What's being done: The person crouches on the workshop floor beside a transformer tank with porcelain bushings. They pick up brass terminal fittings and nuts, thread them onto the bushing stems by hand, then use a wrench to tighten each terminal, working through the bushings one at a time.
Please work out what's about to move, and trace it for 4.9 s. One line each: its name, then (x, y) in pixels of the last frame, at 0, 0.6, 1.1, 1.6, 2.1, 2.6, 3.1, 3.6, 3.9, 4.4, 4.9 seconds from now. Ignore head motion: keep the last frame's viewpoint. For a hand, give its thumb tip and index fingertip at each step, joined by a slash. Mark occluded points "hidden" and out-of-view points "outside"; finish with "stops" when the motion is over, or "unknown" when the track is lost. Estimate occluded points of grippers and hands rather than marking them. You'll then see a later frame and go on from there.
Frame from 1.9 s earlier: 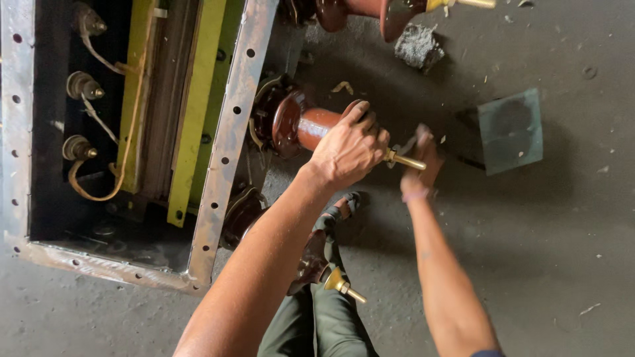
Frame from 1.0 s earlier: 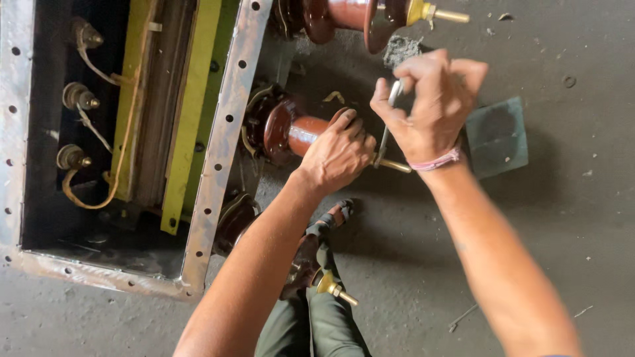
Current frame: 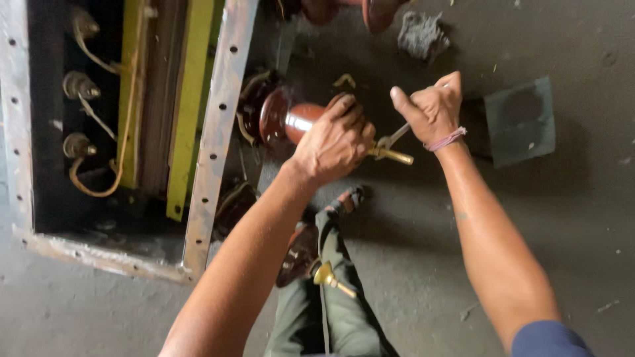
steel wrench: (405, 129) (443, 221) (403, 280) (367, 239) (362, 262) (358, 239) (358, 231) (357, 222) (322, 302) stops
brass terminal nut: (331, 281) (331, 281) (331, 281) (339, 273) (351, 253) (343, 255) (343, 260) (341, 257) (345, 249) stops
left hand: (362, 146)/(359, 130) (436, 261)/(426, 213) (383, 313)/(374, 292) (331, 272)/(334, 245) (328, 257)/(326, 244) (325, 262)/(323, 246) (330, 265)/(327, 245) (324, 260)/(325, 246) (326, 255)/(326, 236) stops
right hand: (382, 92)/(413, 120) (441, 211)/(465, 226) (407, 252)/(410, 247) (379, 200)/(380, 202) (368, 254)/(361, 255) (368, 213)/(368, 218) (360, 197)/(370, 189) (355, 200)/(363, 202) (292, 340)/(299, 326) (319, 332)/(314, 310) (299, 331)/(305, 321)

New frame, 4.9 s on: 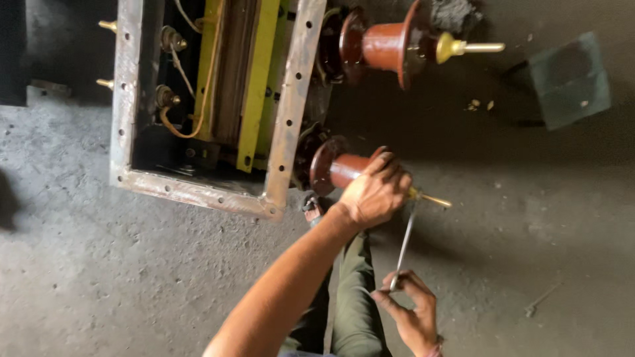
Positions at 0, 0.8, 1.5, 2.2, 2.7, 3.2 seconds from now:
steel wrench: (405, 241) (426, 159) (400, 222) (397, 242) (420, 179) (406, 235)
brass terminal nut: (417, 194) (408, 196) (404, 199) (407, 197) (408, 198) (413, 195)
right hand: (379, 274)/(385, 261) (430, 121)/(430, 119) (404, 228)/(392, 224) (361, 285)/(372, 283) (423, 147)/(423, 141) (384, 267)/(393, 275)

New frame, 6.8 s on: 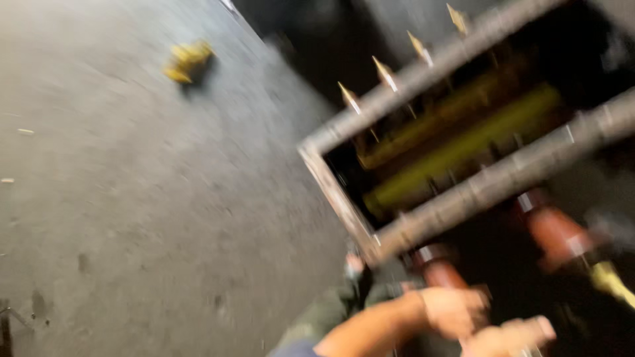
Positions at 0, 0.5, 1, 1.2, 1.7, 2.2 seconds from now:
steel wrench: hidden outside (499, 281) (501, 237) (486, 232) (474, 235)
left hand: (460, 313)/(470, 309) outside/(488, 350) (397, 232)/(400, 231) (403, 234)/(399, 236) (396, 222)/(400, 227) (398, 223)/(399, 227)

